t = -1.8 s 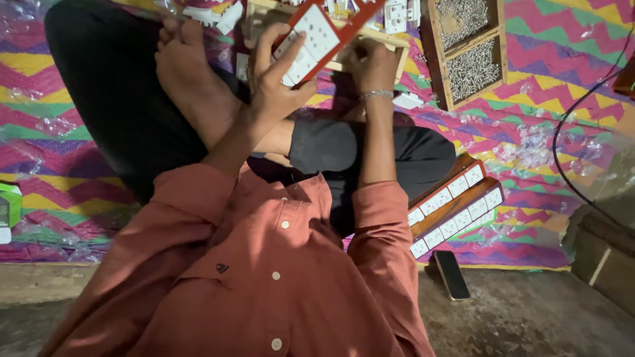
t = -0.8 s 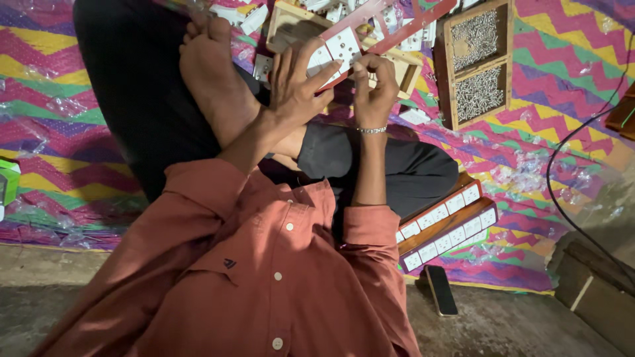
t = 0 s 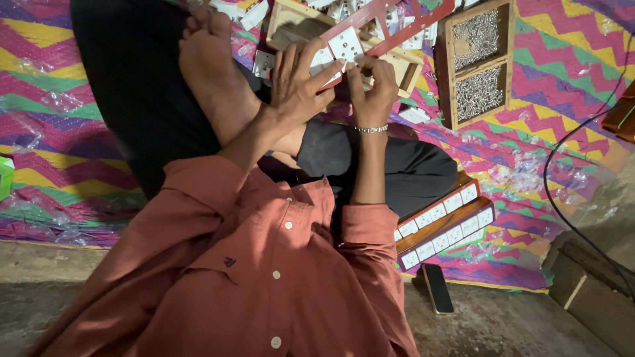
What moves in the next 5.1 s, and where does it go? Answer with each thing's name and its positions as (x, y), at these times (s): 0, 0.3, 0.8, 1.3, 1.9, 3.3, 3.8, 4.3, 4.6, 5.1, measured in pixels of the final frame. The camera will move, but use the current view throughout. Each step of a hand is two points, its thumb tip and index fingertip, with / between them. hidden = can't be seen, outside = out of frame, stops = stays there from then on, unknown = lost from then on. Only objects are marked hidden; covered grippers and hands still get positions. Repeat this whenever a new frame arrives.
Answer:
red switchboard faceplate: (362, 36) (356, 26) (341, 5) (362, 17) (358, 30) (373, 39) (370, 37) (364, 36) (357, 37) (367, 43)
left hand: (329, 90)/(341, 63) (330, 80)/(327, 37) (326, 67)/(324, 28) (332, 79)/(342, 48) (325, 67)/(342, 37) (339, 78)/(350, 50) (340, 74)/(351, 46) (340, 72)/(352, 41) (338, 67)/(352, 42) (344, 85)/(354, 44)
right hand: (352, 65)/(362, 58) (419, 58)/(423, 52) (460, 30)/(466, 30) (461, 36)/(467, 35) (363, 55)/(368, 53) (383, 40)/(384, 38) (378, 40)/(380, 37) (364, 47)/(376, 38) (362, 37)/(367, 30) (376, 37)/(383, 31)

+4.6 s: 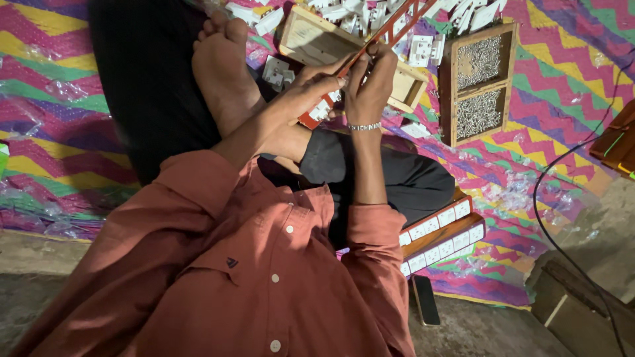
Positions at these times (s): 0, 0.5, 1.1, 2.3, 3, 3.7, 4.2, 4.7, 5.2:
red switchboard faceplate: (362, 55) (371, 61) (366, 59) (352, 57) (345, 45) (348, 54) (353, 67) (351, 73) (350, 74)
white socket module: (420, 50) (420, 50) hidden (361, 52) (350, 36) (357, 47) (363, 68) stops
left hand: (342, 82)/(357, 59) (346, 99)/(358, 60) (333, 97)/(349, 51) (321, 92)/(350, 59) (317, 84)/(327, 34) (320, 85)/(336, 50) (325, 97)/(349, 69) stops
right hand: (367, 55)/(372, 49) (380, 55)/(387, 51) (415, 39)/(426, 24) (353, 69)/(370, 62) (463, 67)/(468, 65) (376, 74)/(377, 68) (381, 76)/(385, 73) (363, 73)/(369, 64) (356, 79)/(362, 69)

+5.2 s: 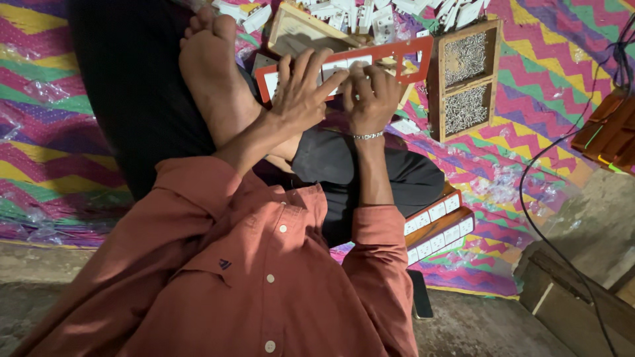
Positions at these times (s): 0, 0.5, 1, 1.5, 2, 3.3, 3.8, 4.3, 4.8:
red switchboard faceplate: (344, 71) (351, 52) (301, 42) (332, 49) (342, 56) (343, 59) stops
white socket module: (359, 65) (351, 52) (307, 11) (339, 39) (347, 50) (348, 53) stops
left hand: (319, 96)/(344, 70) (327, 93)/(335, 43) (285, 63)/(316, 41) (305, 76)/(340, 67) (311, 81)/(346, 80) stops
right hand: (351, 76)/(356, 67) (446, 79)/(447, 73) (448, 53)/(452, 51) (467, 57)/(468, 49) (367, 72)/(373, 66) (363, 68)/(367, 63) stops

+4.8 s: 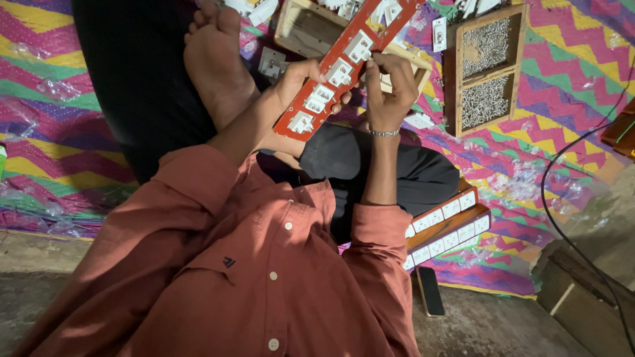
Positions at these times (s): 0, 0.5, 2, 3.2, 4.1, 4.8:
red switchboard faceplate: (352, 52) (353, 50) (351, 50) (344, 42) (326, 47) (345, 41)
white socket module: (359, 46) (360, 44) (358, 43) (351, 30) (338, 22) (353, 31)
left hand: (322, 75)/(357, 70) (321, 74)/(357, 69) (320, 69)/(357, 65) (313, 60)/(352, 55) (305, 62)/(344, 45) (320, 58)/(355, 57)
right hand: (371, 63)/(376, 57) (373, 61)/(376, 54) (369, 60)/(376, 53) (389, 63)/(393, 49) (354, 85)/(363, 85) (372, 72)/(378, 68)

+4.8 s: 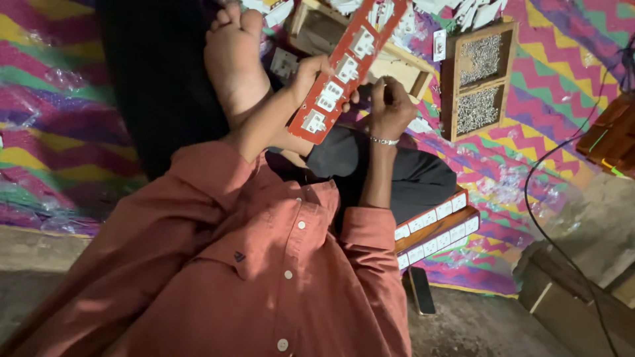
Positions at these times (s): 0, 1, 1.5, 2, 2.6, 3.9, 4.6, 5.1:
red switchboard faceplate: (355, 52) (365, 62) (365, 64) (365, 69) (366, 68) (366, 73) (362, 58) (365, 62)
white socket module: (363, 43) (370, 58) (370, 60) (370, 65) (371, 63) (372, 68) (368, 51) (370, 57)
left hand: (331, 66)/(364, 66) (338, 73)/(362, 83) (337, 76)/(366, 79) (337, 81)/(366, 83) (336, 79)/(368, 83) (339, 82)/(368, 87) (329, 71)/(363, 74) (329, 73)/(367, 77)
right hand: (378, 81)/(384, 78) (376, 78)/(382, 73) (387, 80)/(390, 73) (378, 75)/(381, 73) (379, 78)/(383, 73) (375, 82)/(385, 80) (379, 91)/(376, 88) (390, 90)/(387, 74)

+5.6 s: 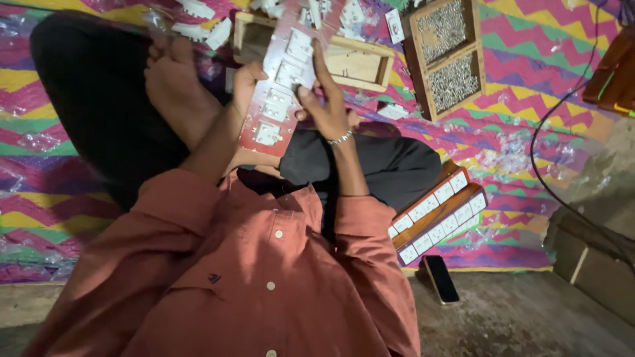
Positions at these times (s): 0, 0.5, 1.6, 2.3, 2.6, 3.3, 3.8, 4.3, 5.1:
red switchboard faceplate: (293, 64) (274, 44) (313, 51) (314, 51) (313, 53) (316, 51) (301, 26) outside (300, 44)
white socket module: (300, 46) (276, 24) (316, 50) (317, 51) (317, 52) (319, 51) (288, 26) (297, 26) (309, 27)
left hand: (263, 73)/(304, 67) (281, 75)/(286, 52) (299, 90)/(314, 66) (295, 88)/(313, 68) (297, 90)/(314, 70) (300, 90)/(315, 67) (290, 75)/(292, 44) (282, 67)/(274, 30) (290, 50)/(298, 20)
right hand: (306, 91)/(318, 53) (355, 64)/(359, 57) (331, 73)/(329, 67) (324, 69)/(327, 67) (333, 69)/(332, 66) (337, 70)/(343, 65) (440, 40)/(444, 30) (418, 13)/(425, 15) (423, 14)/(435, 9)

